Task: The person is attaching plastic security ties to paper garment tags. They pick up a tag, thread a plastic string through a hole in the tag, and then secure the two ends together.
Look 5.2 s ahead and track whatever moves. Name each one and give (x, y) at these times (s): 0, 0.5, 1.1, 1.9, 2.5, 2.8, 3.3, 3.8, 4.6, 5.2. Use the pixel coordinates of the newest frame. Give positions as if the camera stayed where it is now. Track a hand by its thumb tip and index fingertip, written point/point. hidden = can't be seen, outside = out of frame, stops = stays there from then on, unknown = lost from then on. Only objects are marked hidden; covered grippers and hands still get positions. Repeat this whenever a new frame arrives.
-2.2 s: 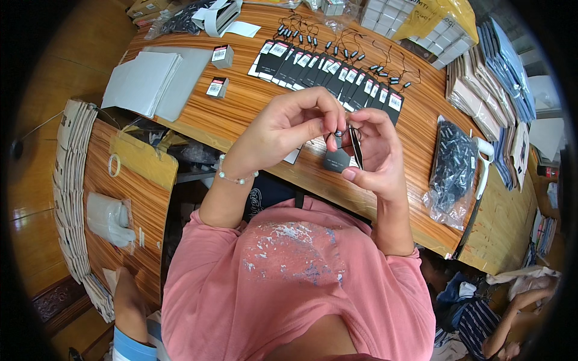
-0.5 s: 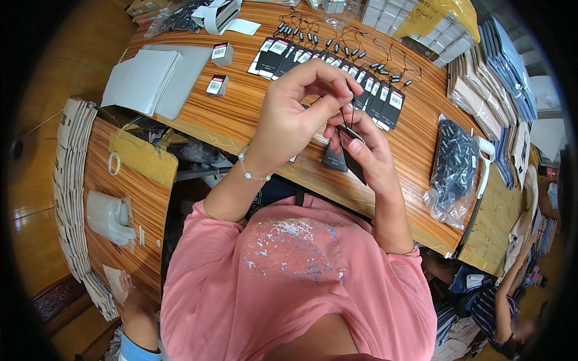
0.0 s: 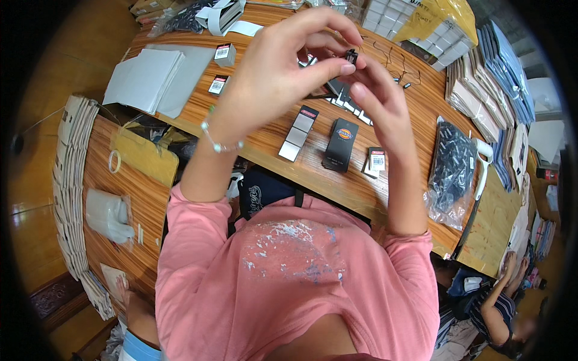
black garment tag bundle with string: (321, 95) (320, 72) (299, 56) (294, 56) (294, 57) (294, 58) (289, 58) stops
black Dickies logo tag: (340, 144) (340, 144) (340, 144) (340, 144) (340, 144) (340, 144) (340, 144) (340, 144) (340, 136) (352, 161)
left hand: (349, 61)/(357, 44) (304, 52)/(304, 47) (303, 61)/(292, 54) (299, 61)/(288, 53) (296, 62)/(290, 54) (292, 63)/(290, 53) (299, 69)/(293, 54) (341, 148)/(347, 118) (344, 128)/(343, 117) (352, 144)/(354, 138)
right hand: (349, 86)/(337, 59) (340, 28)/(326, 28) (320, 20)/(311, 22) (311, 14)/(304, 19) (312, 12)/(304, 18) (308, 13)/(302, 18) (349, 49)/(344, 44) (377, 164)/(384, 147) (379, 157)/(383, 147) (368, 158)/(376, 141)

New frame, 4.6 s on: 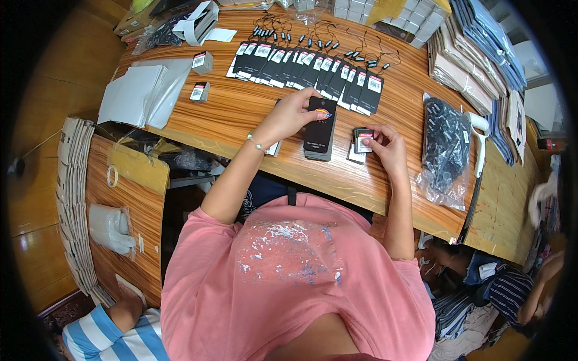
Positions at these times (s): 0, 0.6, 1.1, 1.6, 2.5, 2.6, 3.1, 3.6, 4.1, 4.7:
black Dickies logo tag: (320, 125) (332, 147) (330, 155) (329, 168) (342, 184) (348, 185) (342, 158) (332, 180) (327, 184) (317, 145)
small barcode tag: (363, 141) (347, 143) (332, 151) (331, 164) (345, 180) (351, 181) (339, 150) (334, 176) (330, 180) (318, 139)
black string tie with plastic seal: hidden hidden hidden hidden (468, 179) (465, 174) (429, 163) (382, 152) (327, 143) (352, 128)
left hand: (322, 116)/(320, 105) (331, 130)/(332, 124) (325, 140)/(325, 131) (323, 153)/(325, 145) (339, 169)/(344, 162) (343, 169)/(348, 162) (330, 137)/(336, 126) (331, 166)/(337, 160) (327, 174)/(332, 167) (311, 134)/(315, 121)
right hand: (365, 142)/(369, 131) (349, 142)/(356, 124) (426, 171)/(428, 162) (440, 192)/(442, 192) (468, 186)/(471, 189) (463, 181)/(467, 183) (344, 150)/(350, 149) (337, 134)/(319, 134) (334, 136)/(328, 126) (370, 110)/(366, 92)

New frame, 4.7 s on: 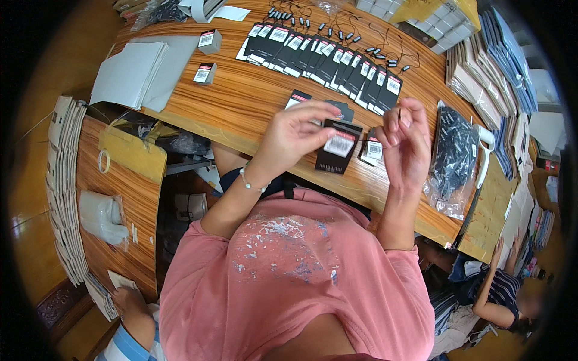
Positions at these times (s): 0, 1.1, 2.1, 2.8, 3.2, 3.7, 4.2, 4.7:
black Dickies logo tag: (338, 147) (341, 125) (325, 88) (358, 155) (350, 152) (338, 152) (331, 160) (336, 163)
small barcode tag: (340, 143) (345, 123) hidden hidden (354, 154) (338, 151) hidden hidden
black string tie with plastic seal: (379, 137) (365, 126) (365, 131) (359, 141) (366, 142) (357, 155) (328, 166) (339, 161)
narrow white-panel tag with red stripe: (295, 102) (295, 102) (295, 102) (295, 102) (291, 120) (290, 115) (346, 121) (354, 127)
left hand: (333, 136)/(339, 122) (339, 126)/(345, 114) (352, 140)/(364, 136) (340, 150)/(343, 142) (309, 108)/(305, 80) (298, 102)/(300, 88) (332, 132)/(333, 116) (338, 137)/(343, 124)
right hand: (401, 122)/(399, 103) (359, 127)/(367, 115) (370, 121)/(366, 119) (406, 116)/(397, 106) (396, 128)/(399, 103) (378, 135)/(378, 123) (353, 129)/(362, 117) (360, 130)/(369, 113)

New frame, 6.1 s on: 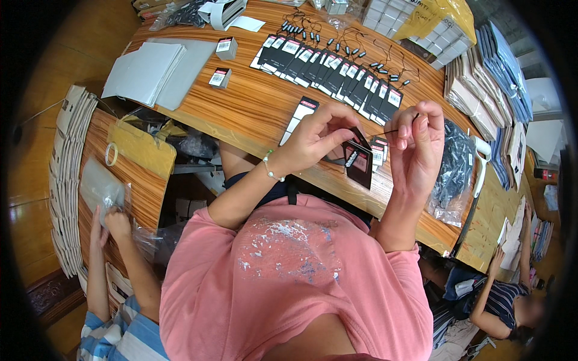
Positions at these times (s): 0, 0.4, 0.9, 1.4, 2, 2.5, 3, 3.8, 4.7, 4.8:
black Dickies logo tag: (359, 166) (350, 176) (346, 147) (343, 151) (337, 119) (339, 129) (347, 134) (339, 147) (351, 147) (351, 137)
black string tie with plastic seal: (352, 158) (378, 142) (345, 122) (336, 102) (332, 95) (342, 85) (354, 105) (355, 133) (362, 99) (357, 92)
narrow white-panel tag with red stripe: (359, 141) (353, 163) (335, 141) (341, 113) (342, 117) (346, 123) (352, 133) (345, 146) (355, 146) (356, 136)
left hand: (352, 137)/(351, 126) (359, 186)/(358, 146) (350, 133)/(358, 110) (335, 108)/(341, 85) (334, 99)/(344, 90) (347, 98)/(347, 74) (344, 112)/(347, 101) (345, 131)/(355, 123) (359, 102)/(367, 86) (355, 95)/(362, 79)
right hand: (426, 119)/(421, 111) (438, 119)/(435, 112) (434, 129)/(437, 109) (421, 136)/(422, 122) (413, 121)/(414, 113) (369, 114)/(376, 100) (371, 118)/(379, 105) (360, 140)/(373, 118) (368, 120)/(385, 109) (373, 117)/(389, 107)

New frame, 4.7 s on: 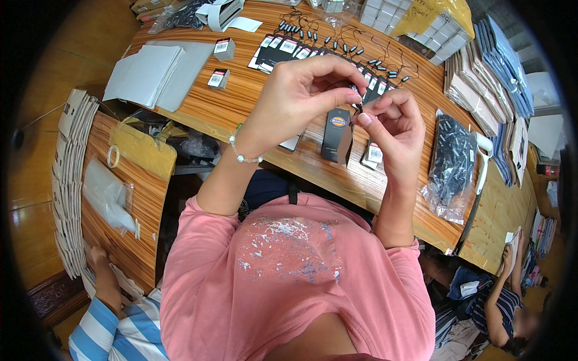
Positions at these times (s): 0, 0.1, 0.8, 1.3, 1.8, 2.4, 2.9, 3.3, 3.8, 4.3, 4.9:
black Dickies logo tag: (346, 144) (346, 134) (353, 119) (345, 130) (347, 143) (340, 147) (349, 159) (345, 151) (338, 150) (343, 157) (340, 161)
black string tie with plastic seal: (356, 96) (351, 89) (341, 92) (355, 102) (357, 108) (358, 119) (367, 130) (365, 131) (361, 133) (358, 131) (361, 138)
narrow white-panel tag with red stripe: (349, 143) (349, 132) (356, 119) (348, 129) (350, 141) (343, 146) (351, 158) (347, 150) (341, 148) (344, 156) (342, 159)
left hand: (353, 98)/(360, 82) (348, 91)/(355, 75) (335, 93)/(342, 75) unknown
right hand: (363, 117)/(381, 105) (368, 114)/(384, 103) (384, 109)/(402, 96) (362, 122)/(381, 102) (363, 124)/(382, 107) (369, 137)/(389, 123) (368, 139)/(387, 137) (368, 140)/(386, 140) (365, 141)/(382, 138) (364, 143)/(370, 134) (367, 150)/(371, 144)

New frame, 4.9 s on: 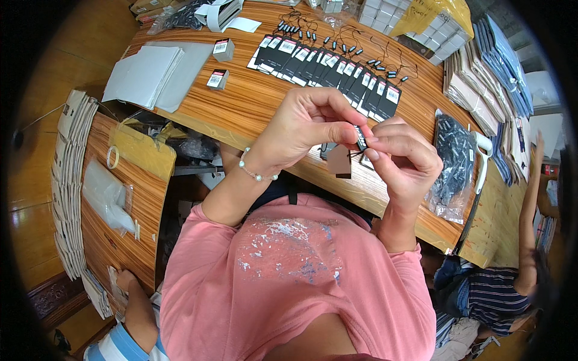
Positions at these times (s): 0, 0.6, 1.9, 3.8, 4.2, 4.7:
black Dickies logo tag: (340, 162) (342, 160) (342, 160) (342, 161) (345, 165) (353, 162)
narrow white-panel tag with red stripe: (341, 160) (344, 160) (344, 159) (344, 160) (347, 164) (355, 161)
left hand: (356, 136)/(357, 121) (357, 132)/(358, 119) (362, 135)/(363, 119) (359, 139)/(363, 120) (365, 145)/(362, 128) (362, 140)/(361, 125)

